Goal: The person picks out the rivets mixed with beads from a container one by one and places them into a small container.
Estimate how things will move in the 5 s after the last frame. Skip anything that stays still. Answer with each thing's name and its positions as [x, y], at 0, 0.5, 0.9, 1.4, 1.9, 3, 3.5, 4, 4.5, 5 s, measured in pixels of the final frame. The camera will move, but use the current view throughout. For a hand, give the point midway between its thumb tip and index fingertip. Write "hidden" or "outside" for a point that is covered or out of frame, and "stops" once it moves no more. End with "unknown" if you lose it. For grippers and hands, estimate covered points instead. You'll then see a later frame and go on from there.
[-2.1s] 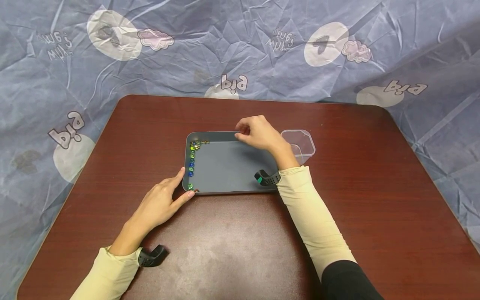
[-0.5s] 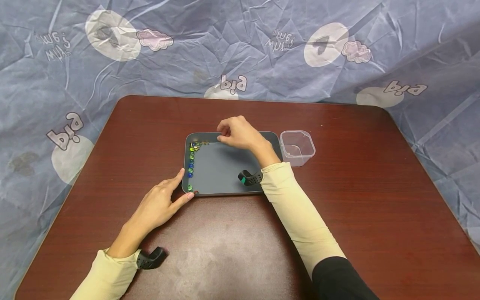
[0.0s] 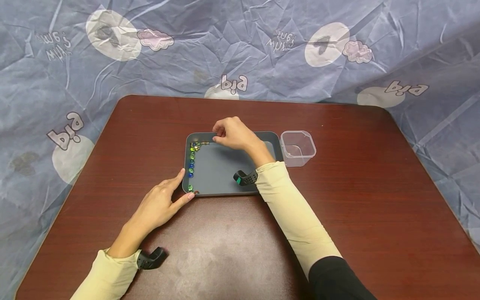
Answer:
small brass rivet: hidden hidden hidden hidden hidden [196, 148] [198, 148] [198, 148] [202, 146] [207, 145]
right hand: [219, 136] [214, 137] [208, 140] [205, 145] [203, 147] [202, 150] [203, 149] [206, 149] [209, 146] [213, 145]

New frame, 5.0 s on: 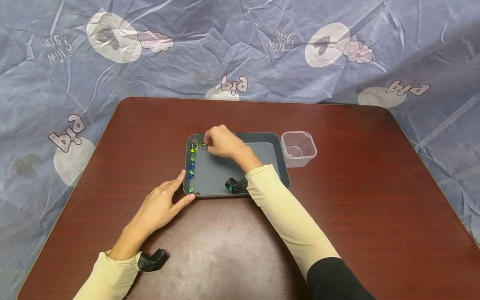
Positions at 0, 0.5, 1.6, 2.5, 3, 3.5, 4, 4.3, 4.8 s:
small brass rivet: [208, 146] [216, 143] [225, 142] [238, 139] [248, 138] [258, 136] [266, 136] [272, 135] [281, 136]
right hand: [214, 146] [221, 142] [230, 141] [244, 138] [255, 137] [264, 137] [272, 136] [279, 136] [287, 137]

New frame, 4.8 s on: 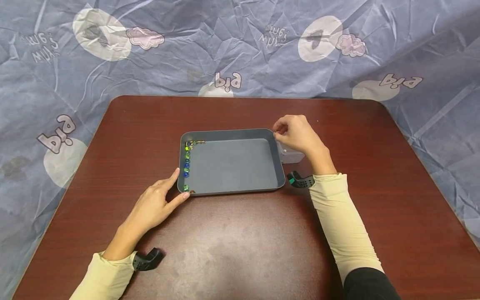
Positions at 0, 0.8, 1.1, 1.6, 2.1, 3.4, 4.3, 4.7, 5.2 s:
small brass rivet: [275, 133] [287, 137] [289, 139] [283, 143] stops
right hand: [281, 133] [295, 136] [296, 138] [295, 138] [295, 136] [282, 132] [263, 132] [258, 132] [253, 133]

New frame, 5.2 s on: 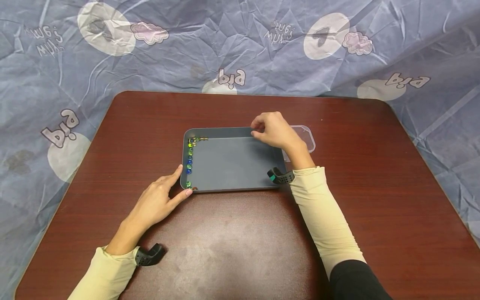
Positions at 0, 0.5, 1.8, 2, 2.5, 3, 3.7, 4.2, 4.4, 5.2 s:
right hand: [257, 131] [252, 131] [240, 130] [238, 130] [234, 130] [228, 129] [220, 130] [215, 130] [214, 131] [203, 139]

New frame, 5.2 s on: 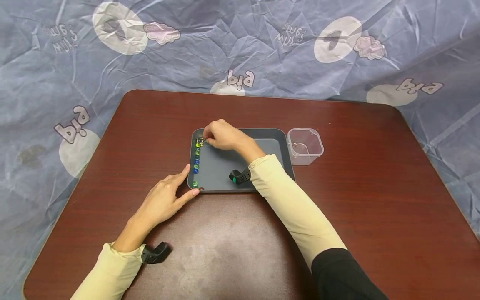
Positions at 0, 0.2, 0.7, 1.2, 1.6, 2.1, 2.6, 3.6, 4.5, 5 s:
small brass rivet: hidden hidden [202, 144] [203, 146] [204, 147] [210, 145] [217, 145] [223, 143] [236, 143] [243, 141]
right hand: [211, 140] [208, 141] [207, 144] [208, 146] [209, 147] [215, 145] [222, 145] [228, 144] [242, 143] [249, 141]

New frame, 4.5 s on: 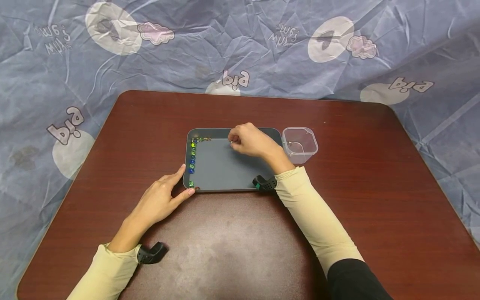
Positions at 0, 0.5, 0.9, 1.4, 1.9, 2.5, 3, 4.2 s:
small brass rivet: [231, 142] [238, 141] [244, 139] [250, 138] [257, 137] [267, 136] [277, 135] [293, 144]
right hand: [237, 142] [244, 140] [249, 139] [256, 138] [263, 137] [273, 136] [283, 135] [307, 135]

